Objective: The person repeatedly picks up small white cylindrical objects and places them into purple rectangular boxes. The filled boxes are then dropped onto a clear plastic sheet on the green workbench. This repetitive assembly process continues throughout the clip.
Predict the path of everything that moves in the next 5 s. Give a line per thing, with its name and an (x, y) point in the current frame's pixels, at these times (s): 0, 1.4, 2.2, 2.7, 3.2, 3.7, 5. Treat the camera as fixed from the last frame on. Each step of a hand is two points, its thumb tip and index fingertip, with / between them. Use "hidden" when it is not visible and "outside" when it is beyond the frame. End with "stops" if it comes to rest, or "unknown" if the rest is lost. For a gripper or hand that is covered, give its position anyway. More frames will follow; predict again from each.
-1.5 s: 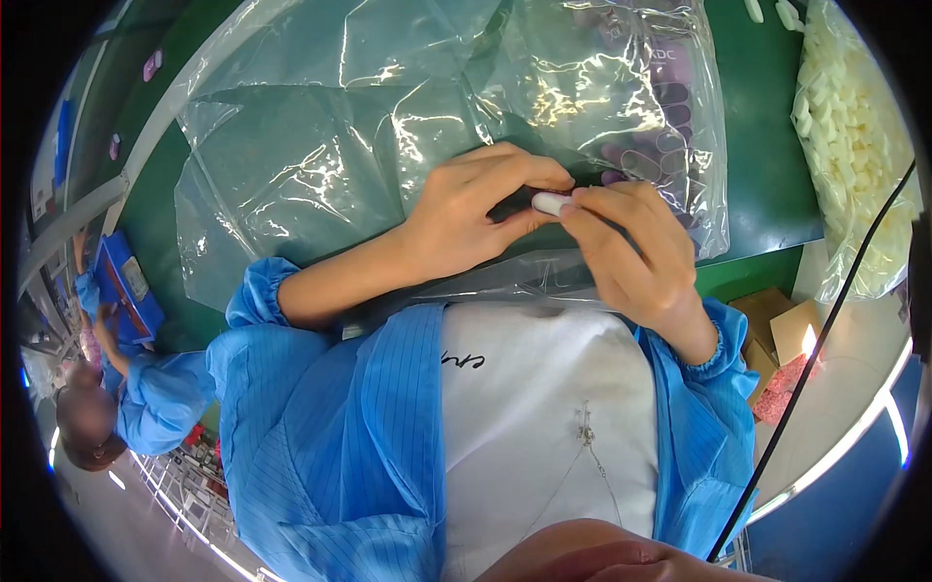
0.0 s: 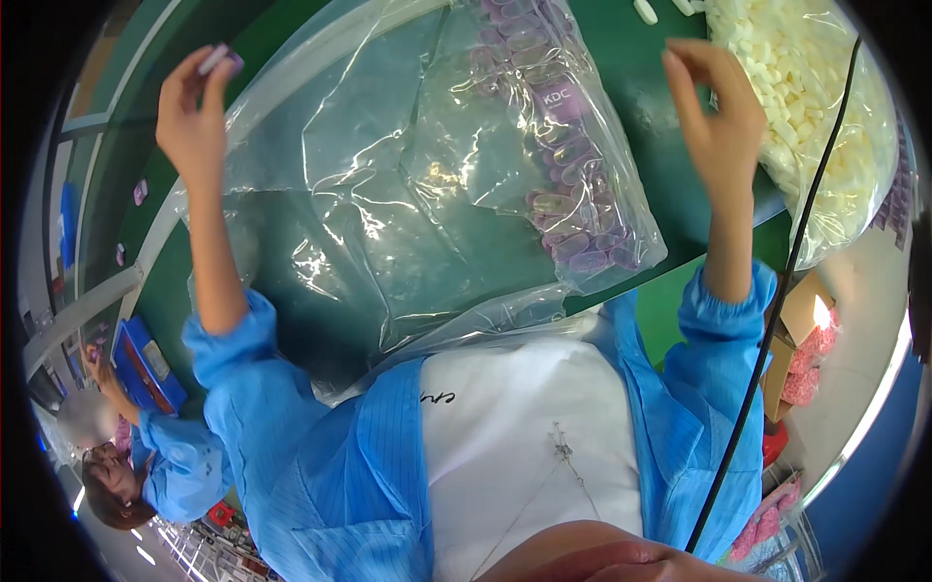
clear plastic bag: (430, 182) (430, 182) (430, 182) (430, 182) (445, 184) (461, 194) (448, 179)
purple KDC sleeve: (224, 63) (191, 100) (201, 137) stops
white oval plastic insert: hidden (647, 16) hidden hidden (638, 140) hidden (572, 182)
left hand: (224, 64)/(206, 49) (198, 108)/(194, 80) (504, 94)/(488, 18) (456, 223)/(443, 176) (499, 197)/(515, 146) (581, 258)/(609, 219) (507, 213)/(504, 205)
right hand: (669, 64)/(673, 51) (640, 16)/(641, 5) (643, 16)/(647, 11) (647, 25)/(650, 16) (616, 142)/(644, 136) (653, 130)/(656, 135) (577, 199)/(570, 174)

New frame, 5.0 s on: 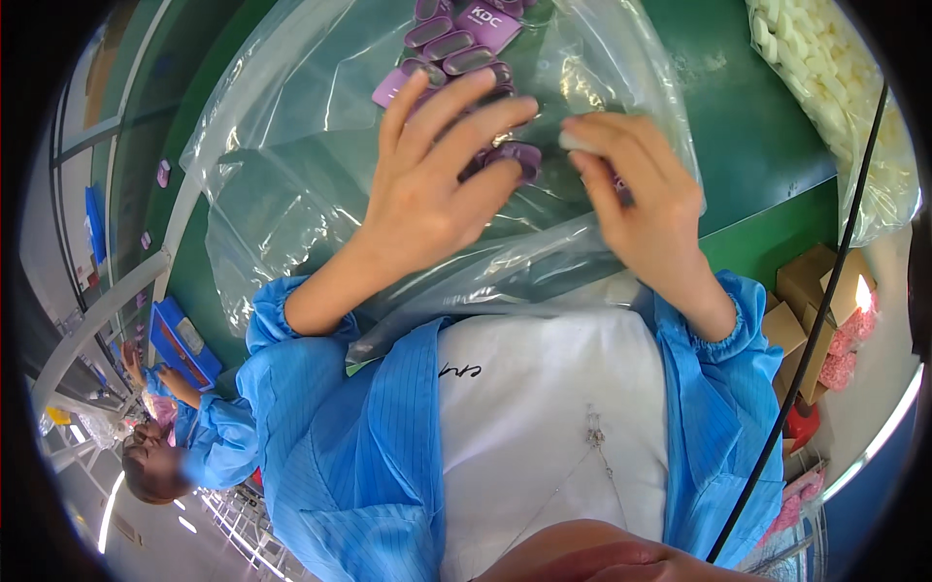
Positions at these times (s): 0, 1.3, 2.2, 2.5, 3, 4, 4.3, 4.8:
purple KDC sleeve: (513, 160) (511, 184) (528, 186) (532, 186) (528, 216) (210, 57) (202, 68) (194, 76)
purple KDC sleeve: hidden (479, 130) (483, 136) (483, 137) (518, 136) (518, 136) (518, 136) (530, 142)
white oval plastic insert: (577, 141) (535, 181) (543, 191) (547, 191) (530, 216) hidden hidden hidden
left hand: (504, 179)/(498, 171) (535, 191)/(547, 158) (542, 202)/(546, 171) (539, 203)/(547, 170) (546, 220)/(537, 176) (210, 59)/(217, 35) (190, 66)/(186, 44) (508, 172)/(518, 134)
right hand: (586, 161)/(573, 133) (576, 213)/(553, 176) (563, 207)/(556, 182) (565, 202)/(567, 182) outside (689, 87)/(691, 63) (698, 26)/(706, 8) outside

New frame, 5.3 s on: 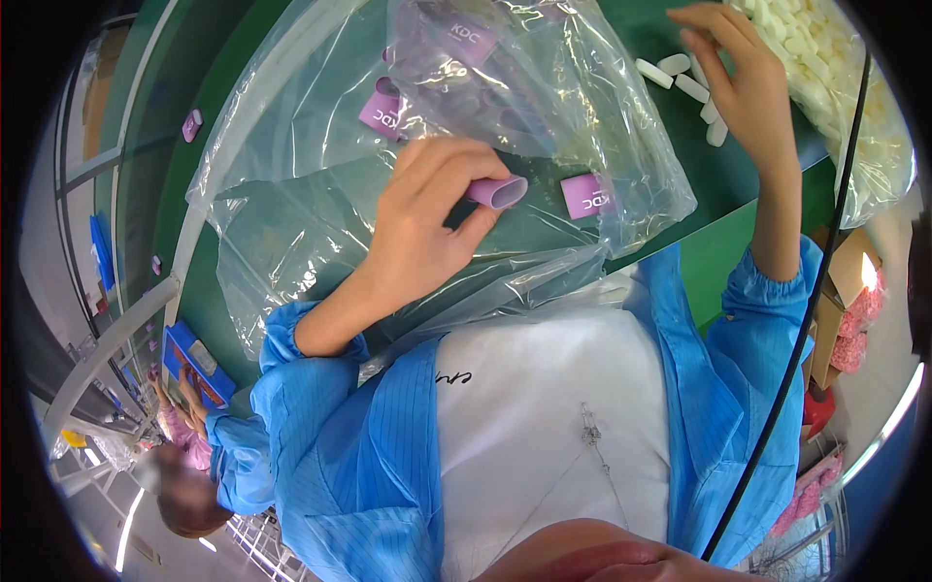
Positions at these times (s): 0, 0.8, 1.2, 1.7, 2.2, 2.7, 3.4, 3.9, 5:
purple KDC sleeve: (498, 191) (512, 186) (497, 190) (510, 205) hidden hidden (164, 144) (195, 187) (195, 187)
white oval plastic insert: (654, 73) (670, 110) (614, 149) (517, 221) (510, 207) (513, 205) hidden hidden hidden
white oval plastic insert: hidden (691, 80) (691, 80) (691, 80) (691, 80) (691, 80) (700, 79) (699, 83) (552, 221)
left hand: (498, 202)/(501, 168) (502, 219)/(530, 191) (520, 213)/(496, 132) (516, 214)/(529, 186) (510, 213)/(516, 185) (509, 214)/(516, 184) (163, 152)/(153, 133) (295, 112)/(284, 87) (555, 230)/(568, 200)
right hand: (678, 49)/(664, 24) (668, 127)/(674, 115) (671, 111)/(665, 94) (553, 248)/(534, 211) (552, 232)/(531, 194) (555, 221)/(532, 199) (705, 82)/(710, 74) (701, 89)/(705, 85) (574, 246)/(570, 218)

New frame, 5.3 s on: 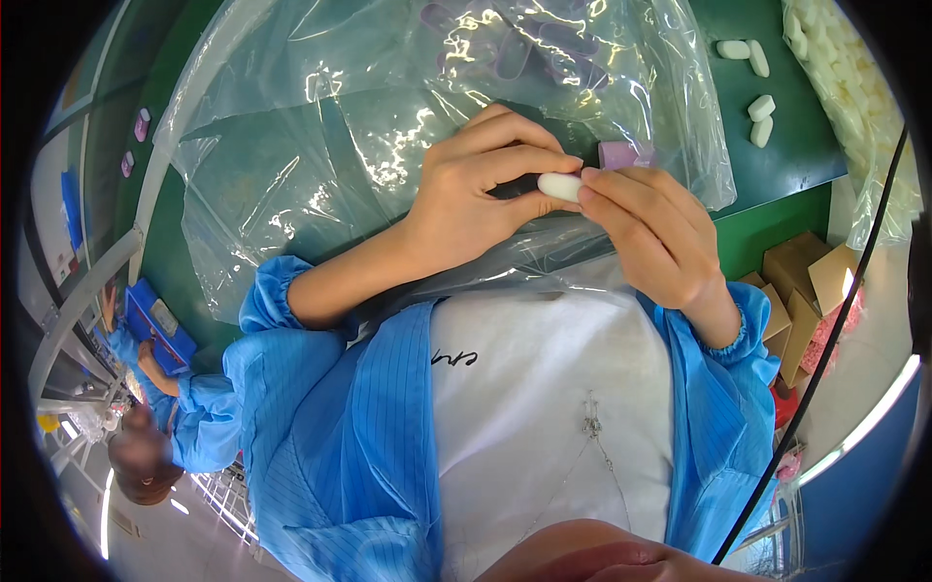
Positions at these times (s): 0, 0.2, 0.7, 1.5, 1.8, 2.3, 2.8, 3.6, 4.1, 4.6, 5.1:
purple KDC sleeve: hidden hidden hidden (155, 61) (149, 74) (130, 118) stops
purple KDC sleeve: hidden hidden hidden hidden hidden (405, 73) (510, 163) (509, 168) (508, 180) (241, 76) (135, 85)
white oval plastic insert: (559, 186) (520, 180) (515, 183) hidden hidden hidden hidden hidden hidden hidden hidden
white oval plastic insert: (732, 49) (732, 49) (732, 49) (700, 29) (708, 33) (623, 117) (513, 188) (530, 186) (534, 194) (246, 73) hidden
left hand: (556, 196)/(574, 164) (532, 194)/(549, 160) (521, 196)/(534, 160) (152, 53)/(156, 31) (168, 41)/(167, 21) (429, 109)/(406, 81) (495, 193)/(505, 162) (501, 188)/(510, 162) (499, 196)/(511, 166) (215, 105)/(220, 74) (147, 73)/(138, 61)
right hand: (595, 219)/(599, 186) (565, 211)/(560, 179) (560, 211)/(533, 174) (718, 40)/(707, 11) (721, 41)/(708, 8) (624, 129)/(637, 90) (543, 214)/(532, 183) (563, 209)/(542, 178) (556, 205)/(547, 189) (676, 127)/(713, 99) (726, 76)/(753, 94)

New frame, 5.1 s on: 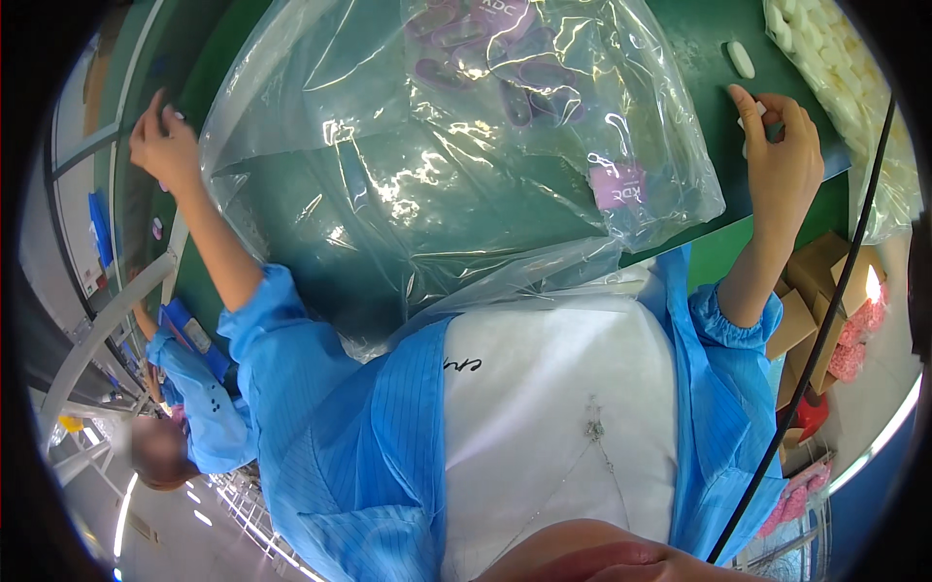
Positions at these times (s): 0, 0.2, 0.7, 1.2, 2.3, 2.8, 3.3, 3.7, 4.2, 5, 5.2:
purple KDC sleeve: hidden hidden (486, 88) (543, 196) hidden hidden hidden hidden hidden (540, 200) (390, 125)
white oval plastic insert: (756, 145) (758, 152) (764, 169) hidden (534, 208) (538, 206) (543, 202) stops
left hand: (180, 108)/(169, 95) (371, 94)/(360, 70) (466, 119)/(450, 90) (537, 213)/(540, 178) (536, 211)/(540, 184) (540, 211)/(549, 186) stops
right hand: (728, 90)/(754, 103) (717, 86)/(740, 90) (747, 151)/(761, 141) (752, 110)/(759, 97) (560, 225)/(548, 197) (559, 218)/(556, 202) (561, 218)/(566, 206) (589, 230)/(568, 194) (579, 219)/(576, 198) (573, 225)/(552, 199) (577, 227)/(561, 201)

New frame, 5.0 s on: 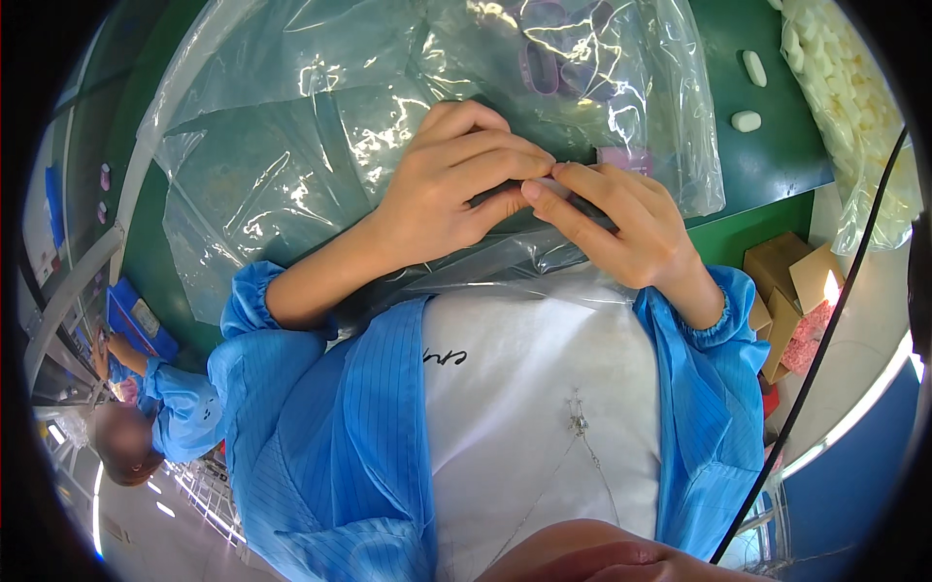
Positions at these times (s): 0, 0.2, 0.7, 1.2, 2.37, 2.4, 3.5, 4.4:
purple KDC sleeve: (545, 185) (380, 82) (161, 18) (131, 83) (131, 83) (131, 83) (131, 83) hidden
purple KDC sleeve: (623, 160) (623, 160) (623, 160) (623, 160) (549, 155) (549, 156) (554, 165) (173, 21)
white oval plastic insert: (746, 121) (746, 121) (753, 125) (736, 103) (545, 166) (542, 169) (550, 177) outside
left hand: (525, 191)/(541, 167) (527, 194)/(544, 167) (148, 31)/(149, 7) (476, 147)/(493, 116) (530, 167)/(544, 150) (529, 167)/(544, 149) (534, 176)/(550, 161) (163, 41)/(158, 22)
right hand: (563, 211)/(548, 183) (567, 214)/(557, 186) (754, 129)/(753, 103) (736, 111)/(739, 92) (570, 198)/(569, 166) (570, 198)/(567, 166) (586, 205)/(574, 175) (759, 95)/(784, 82)

